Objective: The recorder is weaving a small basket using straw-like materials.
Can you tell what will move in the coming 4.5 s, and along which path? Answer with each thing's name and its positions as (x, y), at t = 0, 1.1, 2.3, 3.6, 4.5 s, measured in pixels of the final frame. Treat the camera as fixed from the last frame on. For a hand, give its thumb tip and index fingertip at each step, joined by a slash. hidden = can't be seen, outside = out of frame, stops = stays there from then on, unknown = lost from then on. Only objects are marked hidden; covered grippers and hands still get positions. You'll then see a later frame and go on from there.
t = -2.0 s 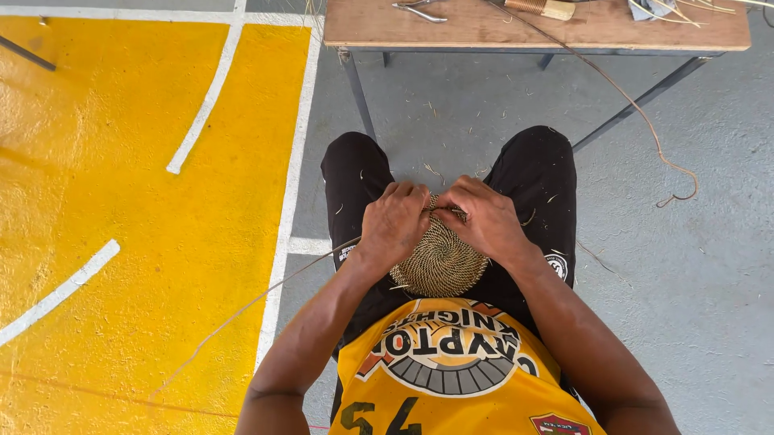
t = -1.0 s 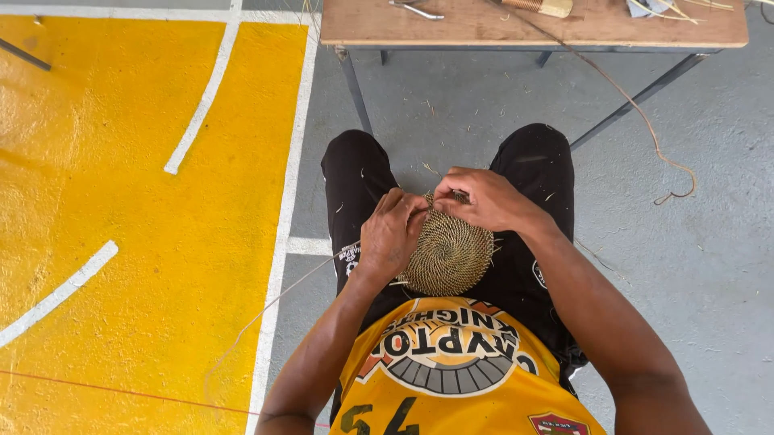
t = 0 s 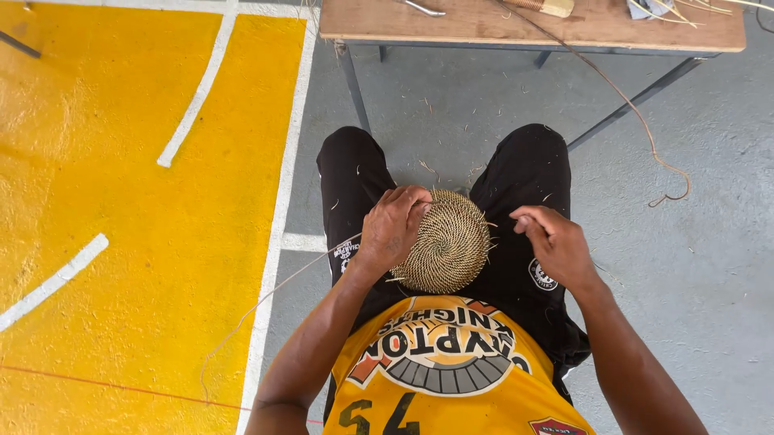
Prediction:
round woven basket: (441, 243) (451, 247) (458, 254) (465, 255) (440, 256)
blue-handled awl: hidden (499, 208) hidden (497, 200) (459, 188)
wooden-handled knife: (537, 5) (537, 5) (537, 5) (537, 5) (505, 16)
left hand: (427, 204)/(426, 199) (443, 227)/(437, 216) (438, 244)/(448, 231) (450, 232)/(457, 217) (430, 216)/(437, 206)
right hand: (518, 223)/(515, 217) (489, 220)/(473, 204) (479, 214)/(473, 223) (468, 217)/(472, 222) (516, 29)/(517, 13)

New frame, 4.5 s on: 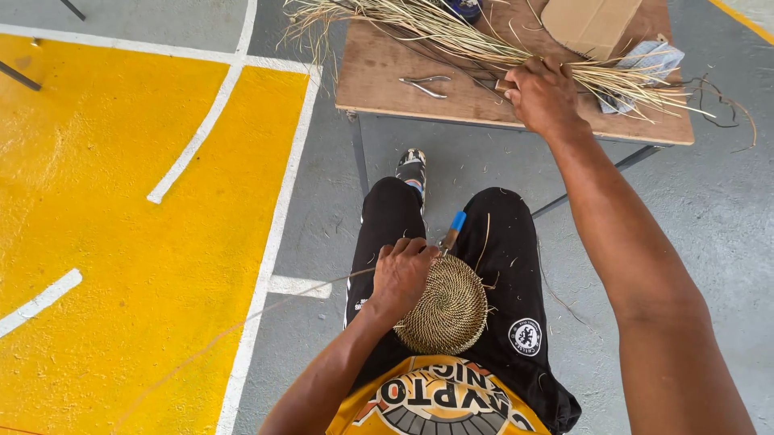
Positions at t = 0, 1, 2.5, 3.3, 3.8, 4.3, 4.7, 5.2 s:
wooden-handled knife: (504, 87) (468, 8) (553, 62) (532, 90) (634, 36) (614, 85) (525, 64) (513, 54)
bundle of pale straw: (490, 51) (490, 51) (503, 61) (482, 78) (565, 14) (517, 68) (504, 58) (501, 61)
pale straw strand: hidden hidden (432, 94) (217, 80) (479, 151) stops
left hand: (426, 261)/(433, 251) (431, 264)/(433, 254) (363, 105)/(374, 115) (423, 175)/(417, 171) (384, 166)/(378, 164) (394, 163)/(388, 161) (419, 156)/(413, 153) (428, 155)/(422, 151)
right hand: (507, 95)/(509, 82) (465, 34)/(471, 23) (531, 73)/(532, 67) (508, 93)/(510, 80) (636, 41)/(628, 33) (624, 94)/(606, 79) (515, 74)/(514, 62) (490, 65)/(487, 63)

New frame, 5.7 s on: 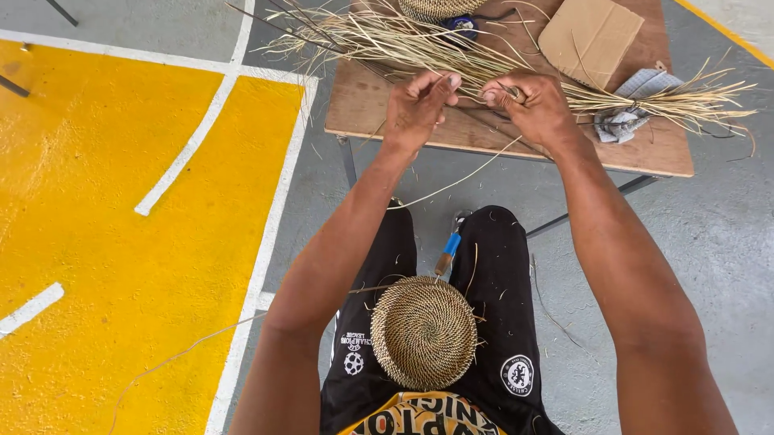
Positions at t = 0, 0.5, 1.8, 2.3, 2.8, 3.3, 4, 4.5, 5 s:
wooden-handled knife: (513, 93) (551, 87) (504, 270) (495, 273) (477, 278) (490, 274) (480, 283) (494, 278) (497, 285)
bundle of pale straw: (502, 75) (519, 80) (565, 88) stops
pale straw strand: (469, 94) (324, 144) (466, 279) (469, 271) (466, 285) (473, 283) (479, 282) (480, 291) (478, 294)
left hand: (455, 79)/(460, 79) (303, 144)/(312, 150) (454, 289)/(462, 292) (458, 285)/(453, 278) (464, 292)/(457, 287) (465, 297)/(460, 290) (470, 297)/(470, 305) (470, 304)/(468, 314) (464, 307)/(469, 317)
right hand: (490, 95)/(485, 90) (531, 89)/(533, 88) (502, 280)/(486, 270) (500, 279)/(486, 267) (482, 283)/(482, 262) (496, 279)/(497, 263) (486, 289)/(480, 271) (499, 283)/(498, 274) (501, 290)/(495, 268)

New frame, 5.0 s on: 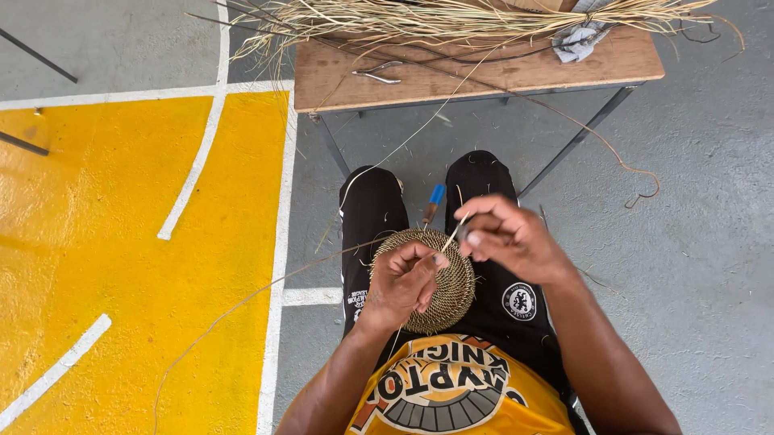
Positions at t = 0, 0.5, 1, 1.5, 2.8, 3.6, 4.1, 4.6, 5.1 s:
wooden-handled knife: (467, 231) (466, 242) (483, 224) (474, 243) (521, 231) (438, 249) (445, 251) (455, 244) (507, 216)
pale straw strand: (447, 243) (452, 253) (455, 254) (452, 259) (433, 259) (439, 239) (446, 241) (444, 254) (440, 255)
left hand: (436, 257)/(444, 266) (437, 264)/(444, 277) (436, 270)/(444, 281) (435, 271)/(442, 284) (416, 276)/(417, 288) (424, 253)/(433, 267) (428, 259)/(436, 275) stops
right hand: (472, 235)/(462, 216) (470, 242)/(466, 228) (490, 225)/(488, 218) (480, 243)/(476, 232) (513, 186)/(508, 188) (445, 249)/(437, 237) (452, 251)/(448, 238) (460, 243)/(459, 231) (497, 203)/(495, 188)

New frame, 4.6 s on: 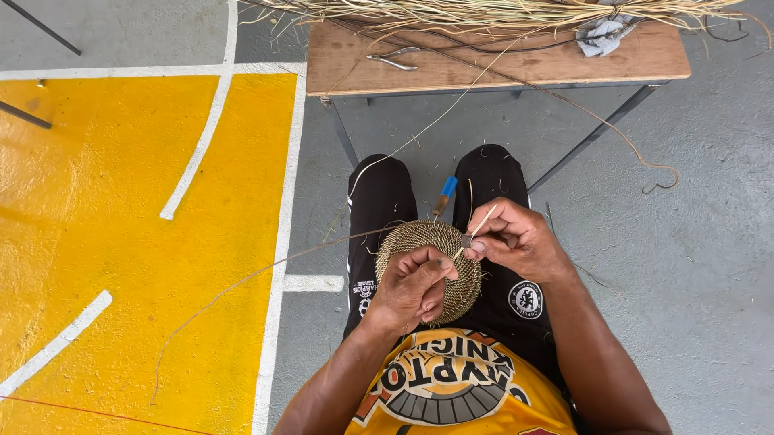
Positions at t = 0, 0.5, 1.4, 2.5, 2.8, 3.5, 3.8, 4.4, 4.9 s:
wooden-handled knife: (469, 243) (526, 217) (464, 231) (469, 228) (479, 223) (459, 227) (470, 224) (468, 247) (474, 142)
pale straw strand: (458, 253) (453, 253) (439, 237) (446, 240) (427, 234) (443, 246) (445, 244) (442, 256) (408, 241)
left hand: (442, 259)/(450, 277) (440, 262)/(447, 279) (435, 250)/(431, 247) (437, 255)/(431, 251) (420, 252)/(415, 252) (439, 258)/(437, 269) (437, 258)/(436, 271) (425, 264)/(426, 279) (396, 255)/(404, 265)
right hand: (475, 242)/(475, 230) (516, 204)/(515, 187) (466, 240)/(456, 218) (475, 234)/(466, 226) (484, 233)/(473, 221) (466, 234)/(461, 226) (476, 231)/(468, 214) (475, 249)/(465, 239) (435, 157)/(437, 120)

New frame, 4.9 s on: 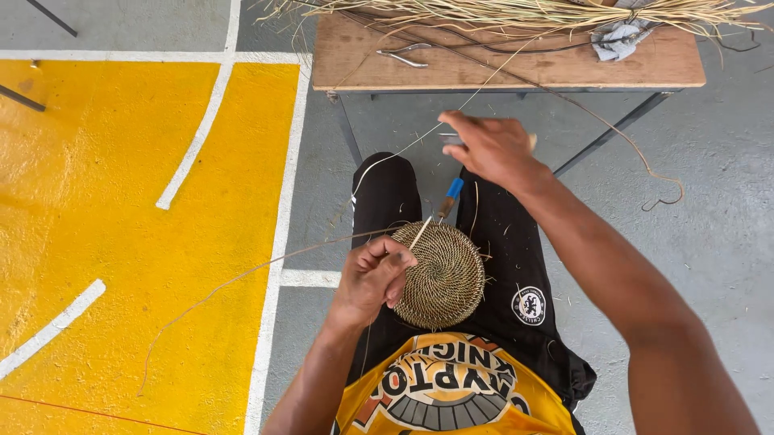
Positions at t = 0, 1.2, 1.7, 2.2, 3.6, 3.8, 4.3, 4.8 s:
blue-handled awl: (450, 198) (450, 198) (455, 198) (477, 219) (452, 311) (452, 311) (452, 311) (480, 253)
wooden-handled knife: (486, 140) (477, 26) (477, 26) hidden hidden hidden hidden hidden
pale straw strand: (416, 239) (401, 212) (400, 173) (383, 204) (502, 143) (501, 142) (479, 143) (479, 143)
left hand: (403, 254)/(411, 264) (399, 210)/(393, 212) (430, 230)/(422, 220) (440, 242)/(440, 233) (434, 239)/(432, 230) (433, 239)/(432, 231) (424, 237)/(429, 227) (421, 233)/(420, 227)
right hand: (444, 154)/(447, 116) (428, 188)/(427, 183) (461, 180)/(464, 176) (469, 194)/(471, 189) (463, 219)/(465, 216) (460, 223)/(461, 220) (458, 254)/(468, 241) (465, 254)/(467, 247)

